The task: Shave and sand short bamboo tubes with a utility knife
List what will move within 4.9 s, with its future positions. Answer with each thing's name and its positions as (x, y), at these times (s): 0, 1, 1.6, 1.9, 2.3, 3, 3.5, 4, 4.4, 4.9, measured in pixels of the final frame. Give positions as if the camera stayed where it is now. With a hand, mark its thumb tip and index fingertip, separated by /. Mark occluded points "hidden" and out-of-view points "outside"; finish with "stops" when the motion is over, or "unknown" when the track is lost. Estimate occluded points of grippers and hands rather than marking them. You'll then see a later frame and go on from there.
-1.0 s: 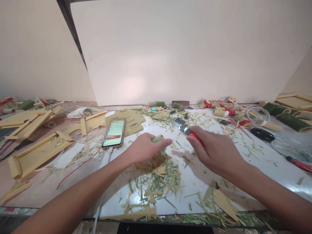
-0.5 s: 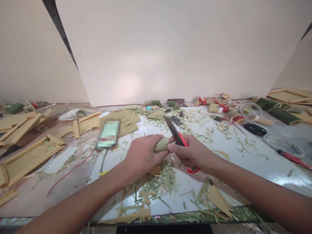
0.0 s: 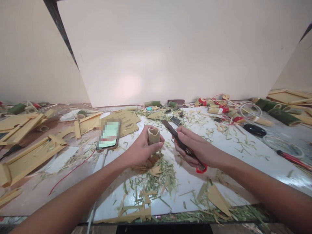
short pale bamboo tube: (154, 137) (156, 137) (155, 145) (155, 144) (156, 140) (154, 135) (153, 136) (147, 136) (150, 136) (155, 138)
red utility knife: (184, 146) (183, 153) (181, 147) (180, 147) (183, 135) (175, 146) (176, 146) (197, 127) (199, 128) (204, 130)
small dark sandpaper piece: (175, 121) (175, 121) (175, 121) (175, 121) (175, 121) (175, 121) (175, 121) (175, 121) (172, 113) (156, 130)
left hand: (164, 143)/(159, 135) (165, 143)/(162, 134) (174, 154)/(158, 150) (172, 148)/(154, 150) (170, 140)/(156, 145) (169, 141)/(163, 136) (170, 140)/(161, 139) (153, 128)/(151, 131) (157, 141)/(158, 131) (161, 144)/(162, 138)
right hand: (177, 132)/(179, 143) (177, 137)/(173, 156) (177, 150)/(176, 146) (175, 150)/(175, 146) (179, 135)/(180, 135) (169, 149)/(171, 153) (170, 149)/(174, 153) (189, 124)/(194, 126) (175, 118)/(175, 117) (161, 135)/(161, 136)

